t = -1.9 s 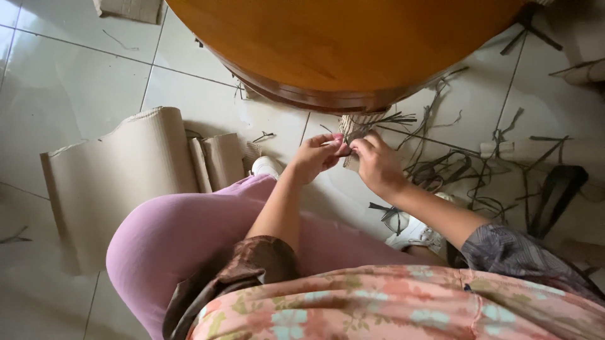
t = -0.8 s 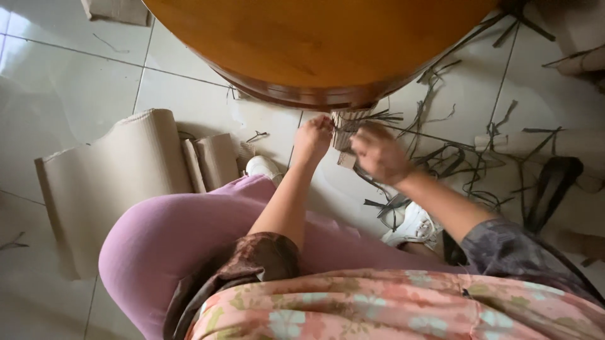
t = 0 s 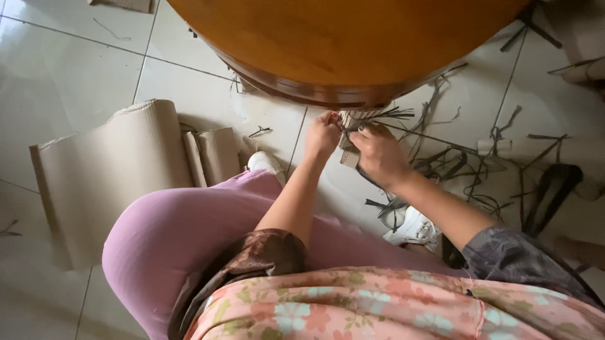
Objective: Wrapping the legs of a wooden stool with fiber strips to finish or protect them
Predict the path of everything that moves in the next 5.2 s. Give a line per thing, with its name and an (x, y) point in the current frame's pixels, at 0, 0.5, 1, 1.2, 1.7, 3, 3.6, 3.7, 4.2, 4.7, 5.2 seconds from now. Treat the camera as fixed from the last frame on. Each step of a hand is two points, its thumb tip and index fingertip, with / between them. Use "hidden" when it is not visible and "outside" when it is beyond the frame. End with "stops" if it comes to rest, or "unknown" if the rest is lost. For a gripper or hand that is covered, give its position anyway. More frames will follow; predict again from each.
left hand: (333, 115)/(341, 123) (334, 125)/(338, 134) (346, 140)/(343, 132) (352, 140)/(344, 131) (348, 140)/(351, 133) (340, 138)/(318, 115) (347, 138)/(324, 127) (349, 140)/(326, 128) (354, 146)/(341, 132) (353, 139)/(335, 128) (350, 130)/(336, 123)
right hand: (361, 144)/(353, 139) (369, 146)/(356, 145) (362, 146)/(347, 147) (356, 146)/(345, 146) (348, 142)/(347, 142) (348, 136)/(344, 131) (352, 141)/(349, 132) (353, 141)/(349, 133) (352, 140)/(352, 132) (354, 143)/(348, 137) (358, 151)/(358, 150)

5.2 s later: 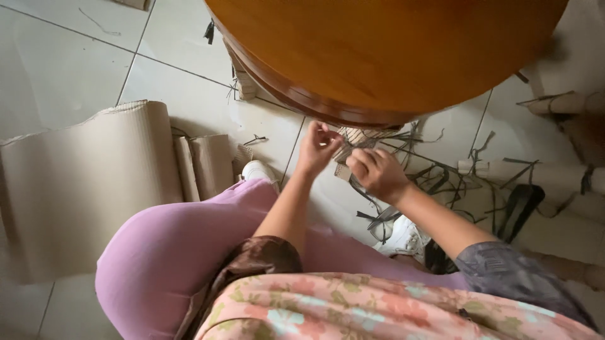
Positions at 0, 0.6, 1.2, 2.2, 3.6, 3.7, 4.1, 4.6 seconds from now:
long dark fiber strip: hidden hidden (372, 173) (385, 155) (330, 145) (331, 146) (364, 140) (339, 149)
left hand: (342, 138)/(329, 129) (347, 148)/(334, 138) (328, 166)/(322, 159) (389, 158)/(390, 148) (297, 127)/(304, 122) (298, 130)/(305, 124) (278, 129)/(282, 121) (319, 140)/(323, 134)
right hand: (352, 160)/(352, 159) (390, 185)/(390, 184) (389, 151)/(386, 151) (396, 173)/(396, 168) (379, 164)/(373, 162) (385, 167)/(384, 172) (443, 158)/(444, 162) (368, 133)/(365, 139)

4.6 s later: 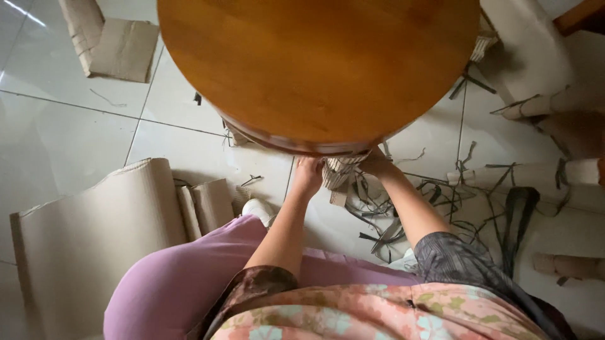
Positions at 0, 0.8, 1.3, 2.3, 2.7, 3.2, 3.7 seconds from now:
long dark fiber strip: (342, 170) (348, 176) (346, 180) (346, 193) (345, 197) (343, 197) (344, 192)
left hand: (321, 164)/(325, 158) (323, 180)/(325, 176) (323, 160)/(324, 153) (339, 193)/(337, 191) (342, 191)/(338, 189) stops
right hand: (368, 153)/(366, 158) (370, 188)/(368, 187) (369, 169)/(365, 174) (358, 198)/(357, 197) (356, 200)/(351, 198) (337, 216)/(339, 220) (344, 191)/(346, 191)

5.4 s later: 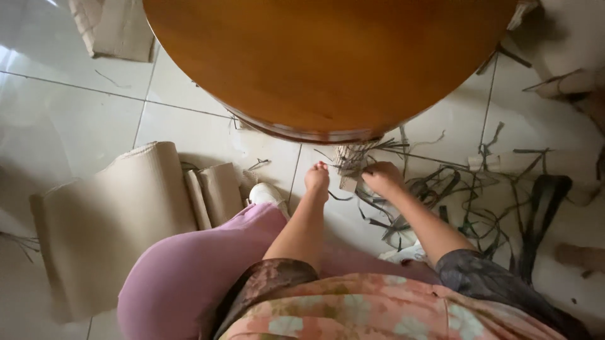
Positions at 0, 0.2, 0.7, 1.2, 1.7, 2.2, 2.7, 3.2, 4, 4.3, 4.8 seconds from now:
left hand: (316, 166)/(318, 164) (310, 161)/(314, 159) (308, 157)/(316, 159) (343, 174)/(342, 176) (349, 173)/(348, 172) (337, 168)/(339, 167) (331, 168)/(335, 164) (338, 170)/(340, 169) (346, 174)/(341, 170) (342, 175)/(339, 170) (341, 173)/(334, 171)
right hand: (369, 181)/(376, 188) (359, 185)/(369, 193) (367, 182)/(357, 184) (366, 179)/(369, 185) (362, 169)/(368, 180) (345, 169)/(354, 179) (340, 178)/(340, 181) (356, 172)/(363, 187) (332, 190)/(334, 194) (352, 172)/(360, 178) (345, 177)/(346, 171)

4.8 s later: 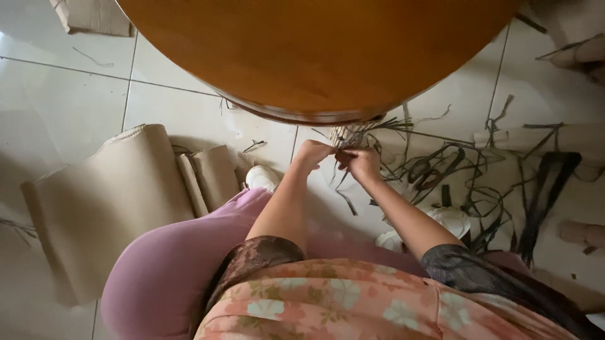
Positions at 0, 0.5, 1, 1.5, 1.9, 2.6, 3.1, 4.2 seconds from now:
long dark fiber strip: (337, 151) (336, 153) (336, 156) (337, 154) (337, 152) (337, 151) (328, 161) (319, 148)
scissors: (394, 205) (394, 205) (394, 205) (394, 205) (394, 205) (394, 205) (394, 205) (379, 180)
left hand: (335, 153)/(328, 150) (331, 154)/(326, 156) (333, 156)/(327, 158) (332, 154)/(333, 158) (332, 156)/(335, 155) (325, 146)/(321, 149) (329, 167)/(334, 170) (327, 164)/(332, 165)
right hand: (338, 156)/(339, 150) (343, 153)/(345, 153) (344, 154)/(350, 157) (342, 154)/(348, 149) (342, 158)/(344, 151) (367, 166)/(365, 165) (337, 185)/(333, 184) (373, 159)/(397, 150)

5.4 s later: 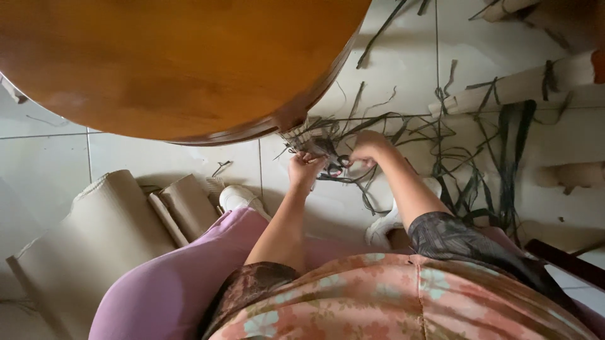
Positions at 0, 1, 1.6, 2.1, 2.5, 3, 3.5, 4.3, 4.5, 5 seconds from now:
long dark fiber strip: (298, 150) (305, 158) (309, 162) (310, 146) (312, 152) stops
scissors: (342, 164) (368, 178) (328, 180) (353, 177) (385, 163) (371, 168) (367, 162) stops
left hand: (322, 159)/(312, 158) (298, 178)/(294, 182) (294, 183)/(295, 188) (288, 171)/(289, 176) (312, 162)/(310, 160) (315, 162)/(311, 161) (315, 166)/(308, 161) (309, 154)/(306, 153) (310, 154)/(307, 151) (303, 149)/(305, 155)
right hand: (351, 161)/(359, 159) (378, 187)/(383, 187) (344, 190)/(349, 190) (369, 179)/(375, 176) (398, 165)/(400, 159) (382, 161)/(387, 161) (356, 165)/(356, 167) (317, 161)/(318, 158) (319, 162)/(318, 160) (320, 159)/(324, 162)

